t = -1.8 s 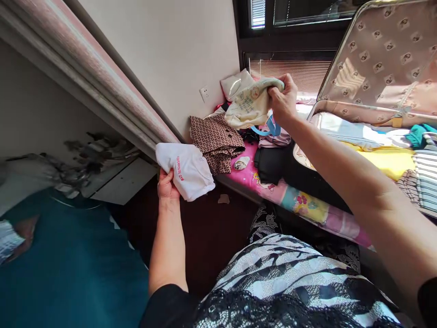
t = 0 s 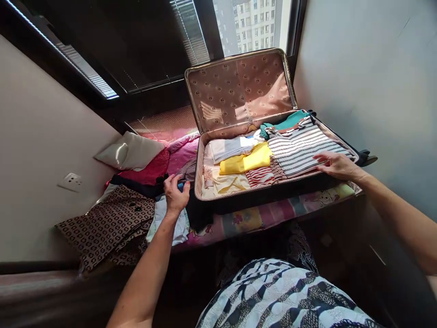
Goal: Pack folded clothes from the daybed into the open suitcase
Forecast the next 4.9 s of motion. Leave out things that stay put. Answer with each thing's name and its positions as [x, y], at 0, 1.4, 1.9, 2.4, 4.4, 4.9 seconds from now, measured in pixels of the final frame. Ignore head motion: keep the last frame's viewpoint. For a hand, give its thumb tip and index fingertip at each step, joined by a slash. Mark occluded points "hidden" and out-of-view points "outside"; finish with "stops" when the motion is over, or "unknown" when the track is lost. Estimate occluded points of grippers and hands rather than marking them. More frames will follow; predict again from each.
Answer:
pale blue-white folded garment: [231, 149] hidden [131, 205] [160, 225] [167, 228] [167, 228]
white shirt with black stripes: [304, 149] [304, 149] [304, 149] [304, 149] [301, 141] [301, 109]

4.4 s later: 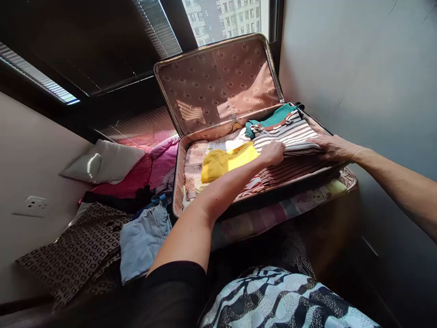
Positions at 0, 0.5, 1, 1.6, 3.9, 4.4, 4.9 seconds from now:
white shirt with black stripes: [290, 138] [287, 105] [133, 204] [68, 225] [111, 246] stops
pinkish-brown striped garment: [297, 168] [297, 168] [297, 168] [297, 168] [307, 146] [151, 189] [170, 225]
left hand: [280, 156]/[284, 153] [257, 102]/[255, 103] outside/[1, 235] [18, 267]/[36, 250] [270, 163]/[274, 155] [117, 240]/[97, 238] [174, 237]/[169, 233]
right hand: [317, 153]/[303, 144] [314, 93]/[317, 85] unknown

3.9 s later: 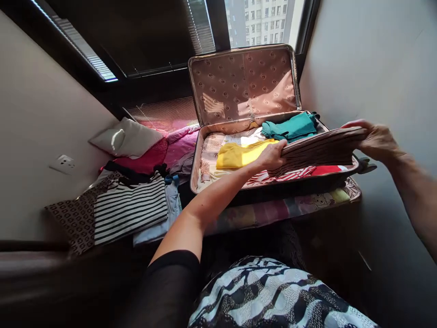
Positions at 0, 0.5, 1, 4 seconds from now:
pinkish-brown striped garment: [320, 149] [187, 157] [184, 200] [197, 217]
bright yellow garment: [242, 154] [242, 154] [242, 154] [183, 197]
left hand: [283, 159]/[288, 152] [149, 196]/[135, 189] [185, 212]/[179, 209] [182, 197]/[175, 191]
right hand: [338, 137]/[339, 130] [193, 141]/[184, 118] [142, 191]/[125, 171] [229, 184]/[231, 175]

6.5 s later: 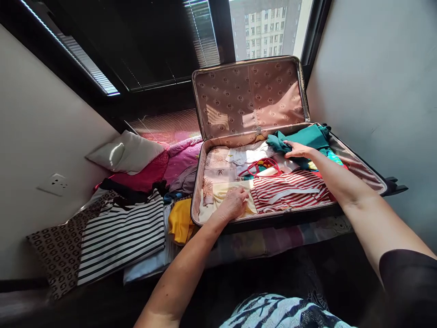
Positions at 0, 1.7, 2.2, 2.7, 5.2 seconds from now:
teal garment: [304, 141] [291, 138] [266, 119] [149, 232] [168, 230]
left hand: [244, 203]/[247, 201] [243, 201]/[246, 201] [215, 163]/[227, 161] [138, 228]/[161, 209] [210, 203]/[212, 192]
right hand: [284, 153]/[284, 143] [300, 130]/[300, 126] [266, 100]/[268, 97] unknown

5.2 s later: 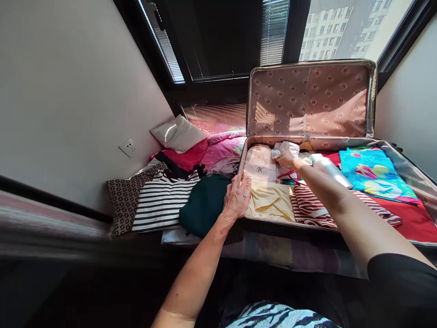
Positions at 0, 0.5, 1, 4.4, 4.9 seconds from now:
red and white striped garment: [321, 208] [321, 208] [321, 208] [287, 168] [300, 203]
left hand: [247, 196]/[249, 185] [251, 193]/[251, 182] [203, 234]/[205, 230] [256, 155]/[261, 155] [274, 195]/[273, 188]

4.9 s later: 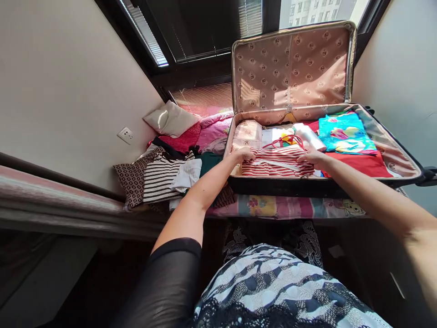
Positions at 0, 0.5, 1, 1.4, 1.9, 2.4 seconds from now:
red and white striped garment: [277, 162] [279, 161] [284, 147] [240, 113] [182, 169] [165, 170]
left hand: [257, 160]/[256, 154] [256, 160]/[261, 157] [258, 138]/[261, 136] [204, 127]/[204, 123] [147, 179]/[145, 167] [134, 181]/[134, 166]

